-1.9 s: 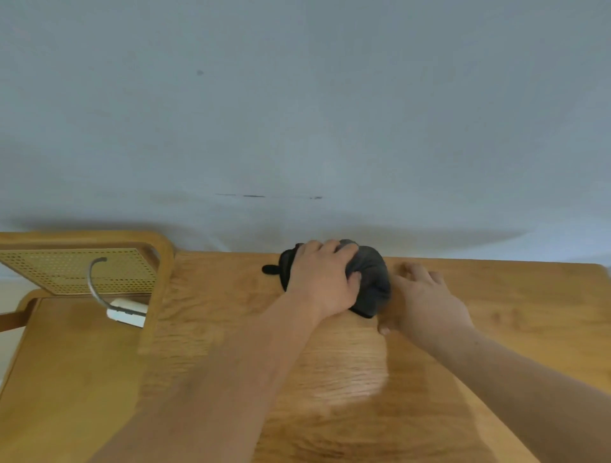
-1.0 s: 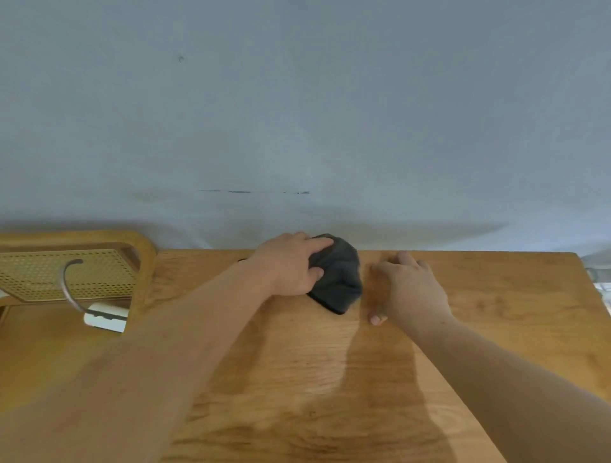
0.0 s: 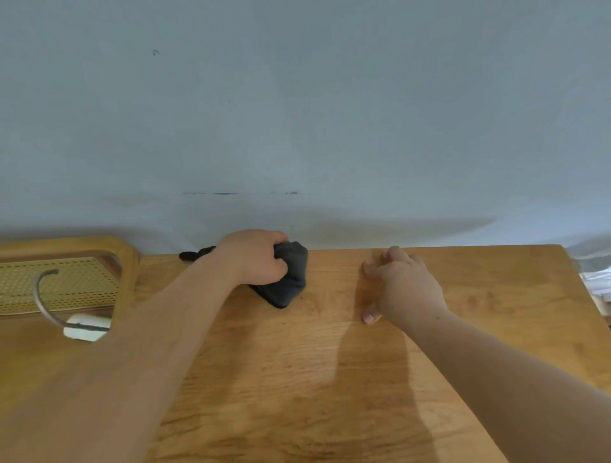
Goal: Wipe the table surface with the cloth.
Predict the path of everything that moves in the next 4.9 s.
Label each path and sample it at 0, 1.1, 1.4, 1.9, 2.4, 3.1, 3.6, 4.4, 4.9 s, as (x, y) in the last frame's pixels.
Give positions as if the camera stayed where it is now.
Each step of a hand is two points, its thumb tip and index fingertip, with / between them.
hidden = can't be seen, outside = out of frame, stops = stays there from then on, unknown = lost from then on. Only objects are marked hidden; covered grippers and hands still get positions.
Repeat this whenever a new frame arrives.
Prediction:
dark gray cleaning cloth: (269, 271) (391, 269) (393, 268) (390, 265) (445, 265) (573, 280) outside outside outside
left hand: (280, 263)/(285, 259) (399, 260)/(398, 234) (399, 257)/(402, 251) (390, 255)/(383, 256) (452, 247)/(454, 232) (596, 277)/(582, 279) outside outside outside
right hand: (363, 320)/(362, 265) (482, 322)/(467, 257) (483, 321)/(465, 256) (480, 323)/(462, 257) (483, 321)/(465, 269) outside outside outside outside

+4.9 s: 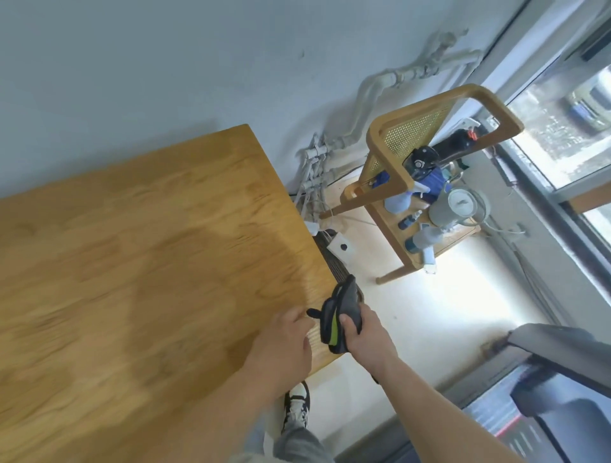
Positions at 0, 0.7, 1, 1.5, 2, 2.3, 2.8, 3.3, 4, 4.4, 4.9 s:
dark gray cleaning cloth: (341, 311) (323, 279) (343, 316) (220, 413) (297, 364) (341, 339) (231, 407) outside outside outside outside
left hand: (305, 336)/(315, 329) (271, 374)/(269, 358) (267, 393)/(268, 372) outside/(128, 439) (179, 453)/(199, 418) (216, 421)/(231, 393) outside/(149, 442) outside outside outside outside
right hand: (342, 316)/(348, 312) (324, 279)/(334, 280) (348, 318)/(364, 314) (213, 414)/(242, 422) (297, 357)/(320, 365) (340, 330)/(361, 339) (230, 404)/(255, 410) outside outside outside outside

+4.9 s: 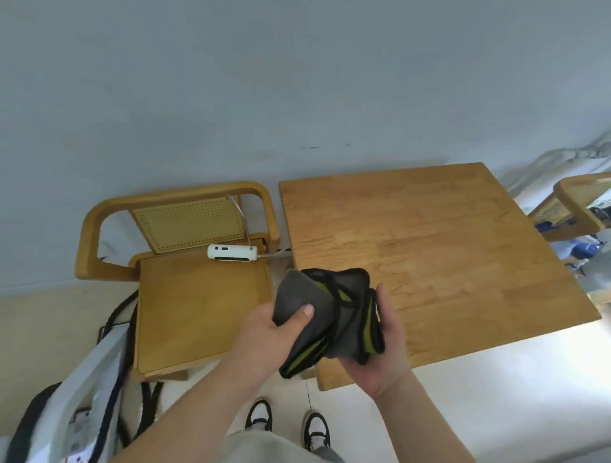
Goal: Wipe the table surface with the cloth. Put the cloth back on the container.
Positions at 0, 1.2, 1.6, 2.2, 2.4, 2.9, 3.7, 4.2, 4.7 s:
dark gray cleaning cloth: (327, 318) (275, 372) outside outside outside outside hidden outside outside
left hand: (310, 301)/(306, 304) (202, 386)/(214, 376) outside outside outside outside unknown
right hand: (376, 285)/(328, 289) (304, 310)/(301, 306) (160, 374)/(166, 389) outside outside outside outside outside outside

